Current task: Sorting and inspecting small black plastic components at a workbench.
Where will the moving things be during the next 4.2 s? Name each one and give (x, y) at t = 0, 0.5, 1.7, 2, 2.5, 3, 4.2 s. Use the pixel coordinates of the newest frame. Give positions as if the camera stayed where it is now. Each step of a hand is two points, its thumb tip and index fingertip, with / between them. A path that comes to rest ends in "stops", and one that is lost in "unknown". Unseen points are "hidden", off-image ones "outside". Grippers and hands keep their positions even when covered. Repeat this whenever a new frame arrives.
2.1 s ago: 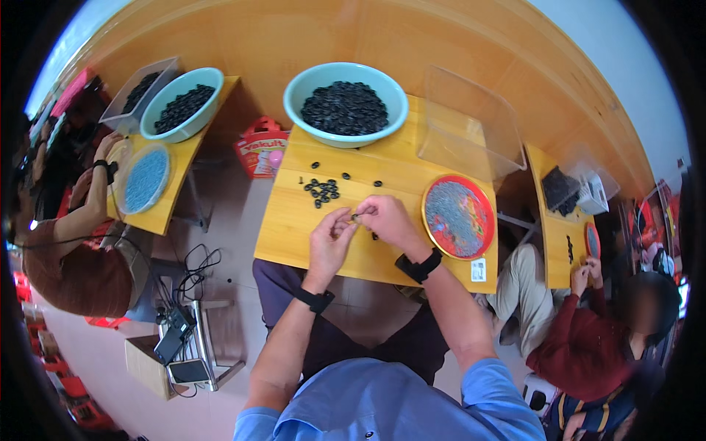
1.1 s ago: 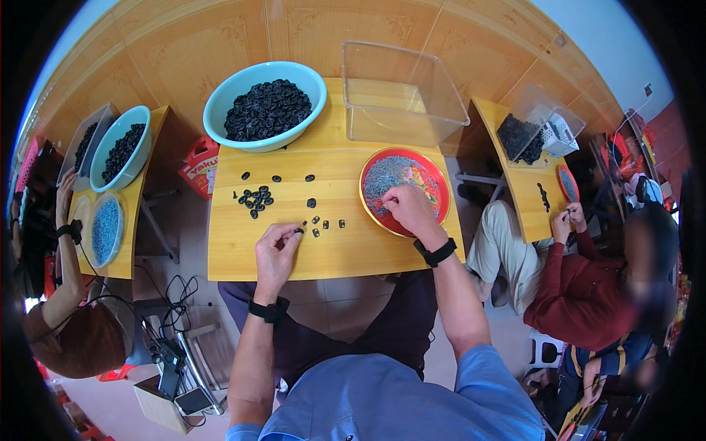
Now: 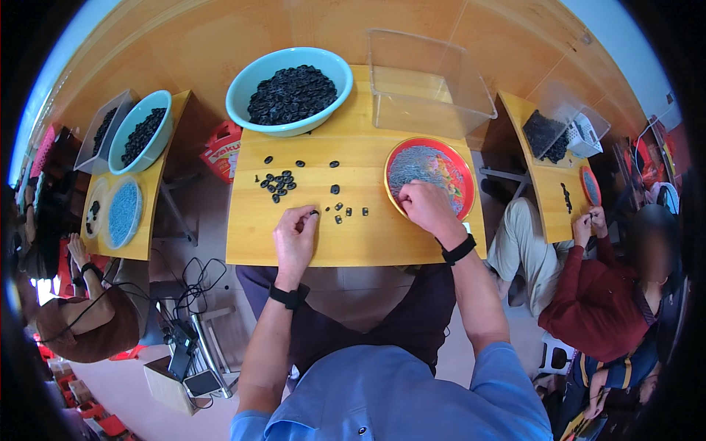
small black plastic insert: (314, 213) hidden (332, 223) (334, 223) (335, 225) (335, 223) (304, 204)
left hand: (314, 216)/(312, 210) (326, 220)/(322, 208) (329, 228)/(329, 221) (330, 228)/(329, 221) (331, 228)/(330, 223) (331, 227)/(329, 223) (303, 207)/(301, 200)
right hand: (408, 200)/(405, 200) (415, 196)/(414, 194) (343, 223)/(342, 216) (343, 223)/(343, 215) (342, 226)/(342, 220) (343, 224)/(343, 222) (325, 207)/(324, 205)

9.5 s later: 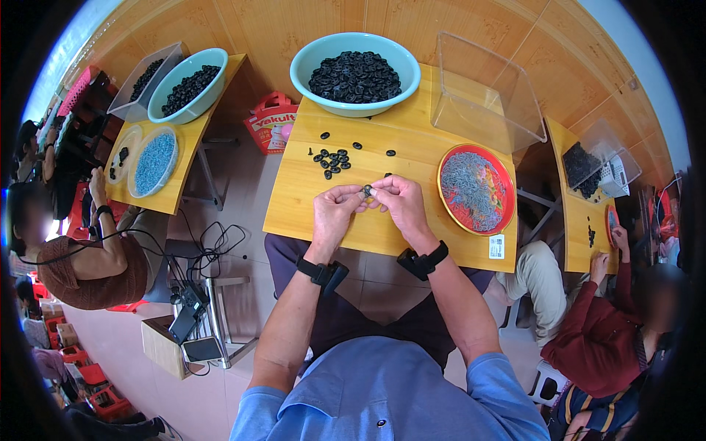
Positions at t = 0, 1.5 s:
black oval plastic shell: (367, 190) (377, 212)
left hand: (362, 192)/(361, 189) (382, 219)/(377, 208)
right hand: (375, 189)/(373, 188) (382, 209)/(381, 202)

